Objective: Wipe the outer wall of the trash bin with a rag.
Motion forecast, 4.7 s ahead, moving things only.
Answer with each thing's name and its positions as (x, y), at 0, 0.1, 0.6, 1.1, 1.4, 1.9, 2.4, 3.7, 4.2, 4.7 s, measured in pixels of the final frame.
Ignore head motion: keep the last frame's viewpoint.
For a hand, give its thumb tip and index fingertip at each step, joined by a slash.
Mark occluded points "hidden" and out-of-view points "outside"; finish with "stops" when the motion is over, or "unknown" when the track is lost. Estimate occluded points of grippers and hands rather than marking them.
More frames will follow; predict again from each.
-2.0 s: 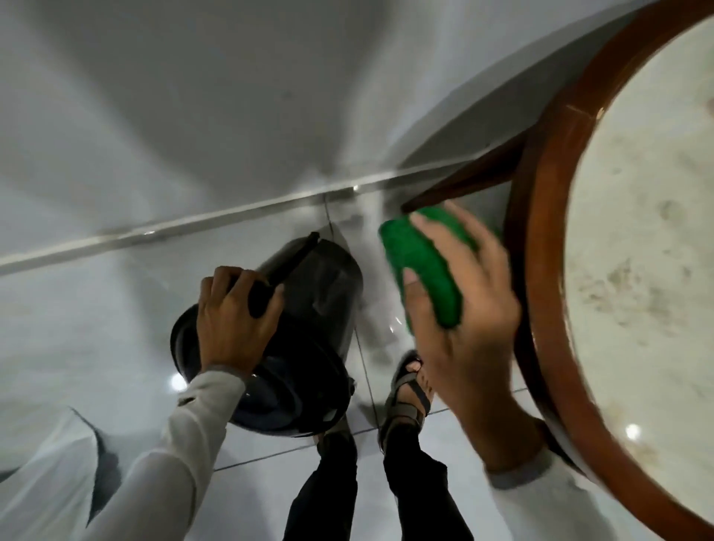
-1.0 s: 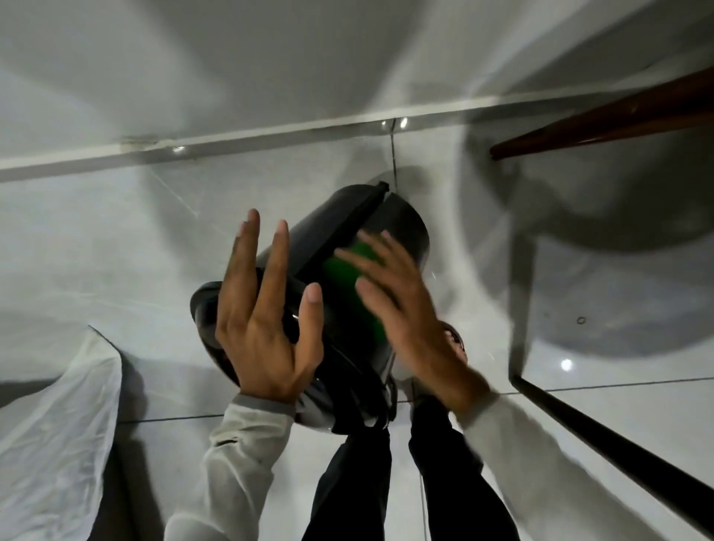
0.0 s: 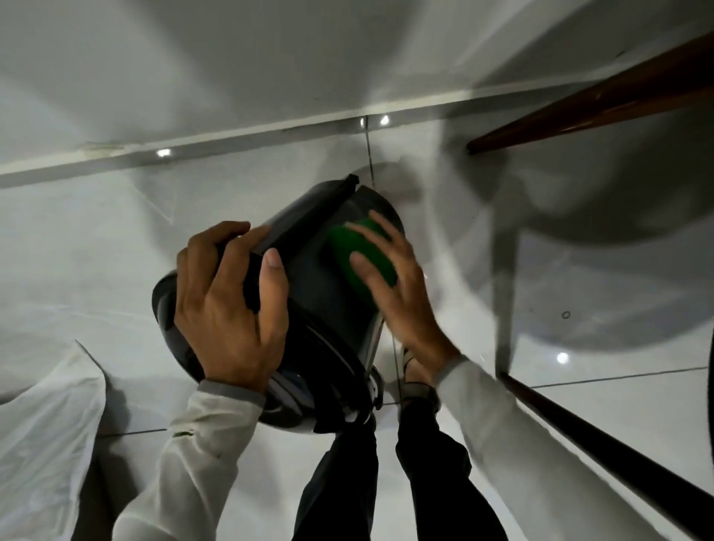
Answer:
black lidded trash bin: (296, 307) (296, 307) (293, 318) (283, 306) (290, 310) (288, 305) (283, 310) (297, 367) (314, 379) (313, 385)
green rag: (363, 257) (390, 225) (359, 307) (313, 263) (389, 227) (362, 297) (361, 313) (329, 336) (422, 289) (392, 298)
left hand: (258, 249)/(256, 233) (263, 256)/(261, 246) (290, 296)/(266, 279) (250, 242)/(234, 252) (256, 244)/(241, 252) (209, 241)/(212, 255) (188, 254)/(198, 266) (302, 371)/(226, 310) (297, 348)/(264, 298) (285, 366)/(261, 313)
right hand: (350, 254)/(347, 222) (382, 215)/(386, 199) (346, 308)/(342, 269) (295, 280)/(286, 237) (385, 228)/(387, 211) (359, 299)/(358, 255) (355, 335)/(355, 277) (340, 369)/(308, 317) (424, 295)/(420, 276) (391, 305)/(393, 284)

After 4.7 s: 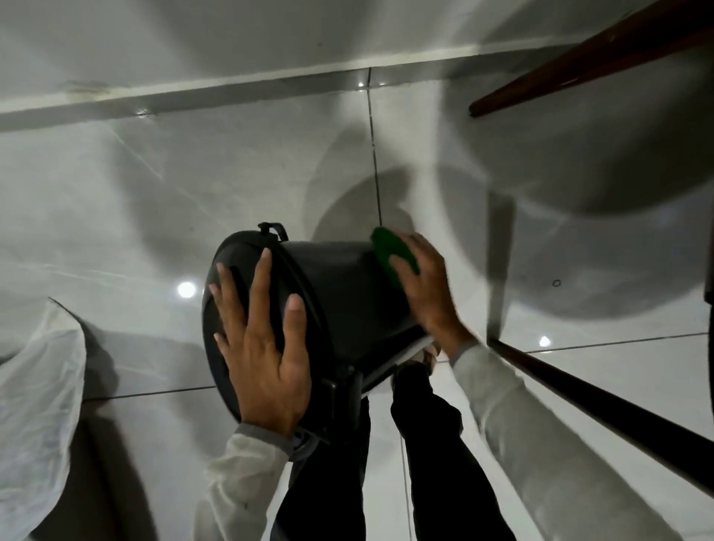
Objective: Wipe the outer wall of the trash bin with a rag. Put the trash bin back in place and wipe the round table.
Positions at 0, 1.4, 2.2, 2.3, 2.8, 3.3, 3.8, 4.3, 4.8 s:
black lidded trash bin: (318, 323) (323, 370) (327, 366) (332, 367) (336, 364) (333, 349) (333, 276) (316, 198) (330, 160)
green rag: (393, 254) (367, 268) (402, 302) (375, 351) (443, 311) (447, 299) (469, 179) (517, 87) outside
left hand: (292, 301)/(265, 252) (324, 375)/(292, 319) (327, 359)/(299, 304) (326, 354)/(298, 302) (412, 451)/(395, 373) (418, 400)/(386, 405) (304, 117)/(312, 181) outside/(252, 27) outside/(267, 7)
right hand: (391, 260)/(393, 241) (363, 259)/(367, 269) (399, 313)/(394, 282) (368, 371)/(365, 311) (445, 324)/(439, 299) (453, 301)/(443, 270) (491, 180)/(500, 138) (595, 54)/(525, 42) unknown

